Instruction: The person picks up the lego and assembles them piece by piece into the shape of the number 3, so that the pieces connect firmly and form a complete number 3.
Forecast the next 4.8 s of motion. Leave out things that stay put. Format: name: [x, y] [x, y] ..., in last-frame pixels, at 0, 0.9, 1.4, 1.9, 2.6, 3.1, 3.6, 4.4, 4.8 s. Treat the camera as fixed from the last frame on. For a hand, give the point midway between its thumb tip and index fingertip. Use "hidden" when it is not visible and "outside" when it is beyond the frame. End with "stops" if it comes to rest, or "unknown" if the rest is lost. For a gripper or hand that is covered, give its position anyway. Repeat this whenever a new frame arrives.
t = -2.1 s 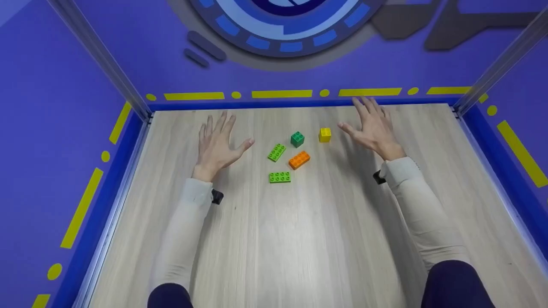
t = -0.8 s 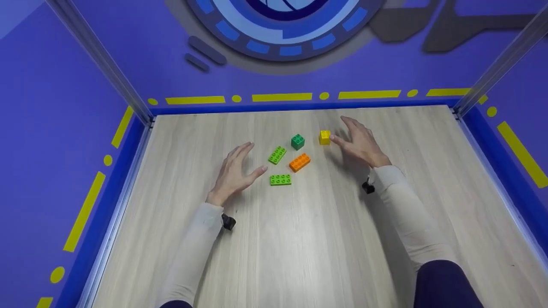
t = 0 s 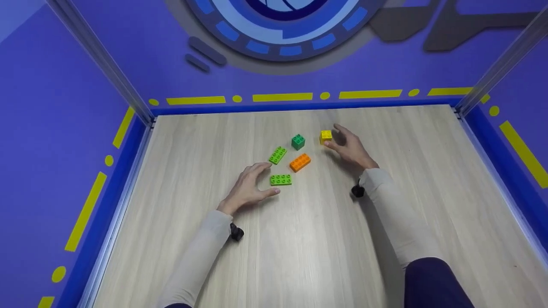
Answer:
light green flat lego plate: [281, 180] [281, 179] [282, 180] [286, 183] [292, 190] stops
yellow square lego brick: [325, 137] [326, 137] [327, 136] [328, 137] [331, 139] [330, 141] [329, 144] [322, 155] [319, 160]
left hand: [279, 180] [281, 182] [282, 184] [286, 186] [292, 194] stops
right hand: [333, 136] [329, 137] [331, 137] [332, 139] [334, 140] [333, 143] [331, 147] [324, 157] [322, 163]

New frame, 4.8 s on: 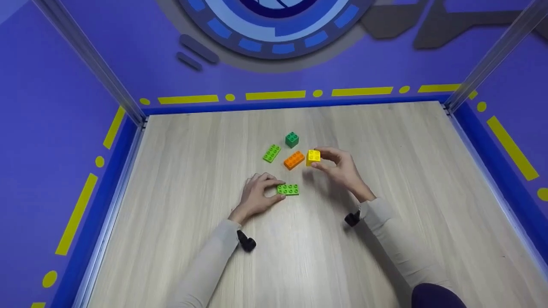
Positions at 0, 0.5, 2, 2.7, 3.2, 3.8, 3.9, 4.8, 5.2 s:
yellow square lego brick: [313, 157] [310, 162] [299, 174] [296, 179] [296, 182] stops
right hand: [316, 160] [313, 166] [300, 177] [298, 182] [298, 184] [297, 187] stops

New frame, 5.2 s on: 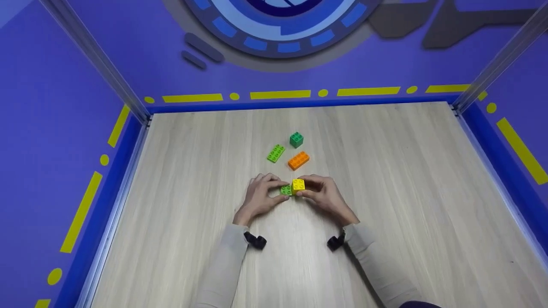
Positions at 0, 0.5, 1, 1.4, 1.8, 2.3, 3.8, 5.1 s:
right hand: [300, 190] [299, 190] [299, 190] [299, 190] [298, 190] [299, 190] [304, 169] [302, 161]

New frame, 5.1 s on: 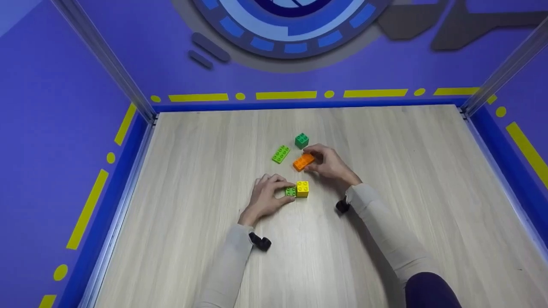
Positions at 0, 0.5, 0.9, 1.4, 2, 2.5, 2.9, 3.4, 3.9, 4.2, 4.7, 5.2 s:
right hand: [307, 162] [307, 164] [306, 166] [306, 165] [307, 164] [308, 161] [309, 162] [307, 163] [304, 164] [303, 166] [302, 170] [302, 174]

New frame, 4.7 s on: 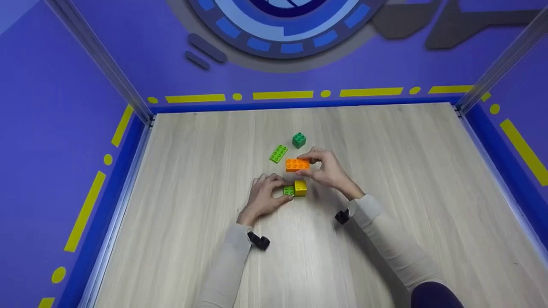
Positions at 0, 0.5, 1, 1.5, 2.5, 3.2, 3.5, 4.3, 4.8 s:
orange rectangular lego brick: [298, 165] [297, 169] [297, 171] [297, 172] [295, 178] [296, 181] stops
right hand: [300, 169] [300, 173] [300, 174] [300, 177] [298, 182] [299, 185] stops

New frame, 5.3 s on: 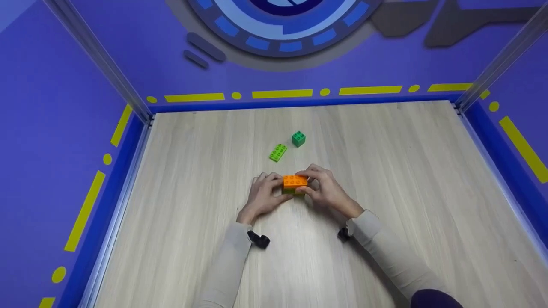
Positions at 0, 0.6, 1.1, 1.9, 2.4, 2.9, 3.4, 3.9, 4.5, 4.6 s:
right hand: [298, 186] [298, 186] [298, 186] [298, 187] [300, 185] [306, 166] [305, 152] [302, 143] [302, 138] [301, 138]

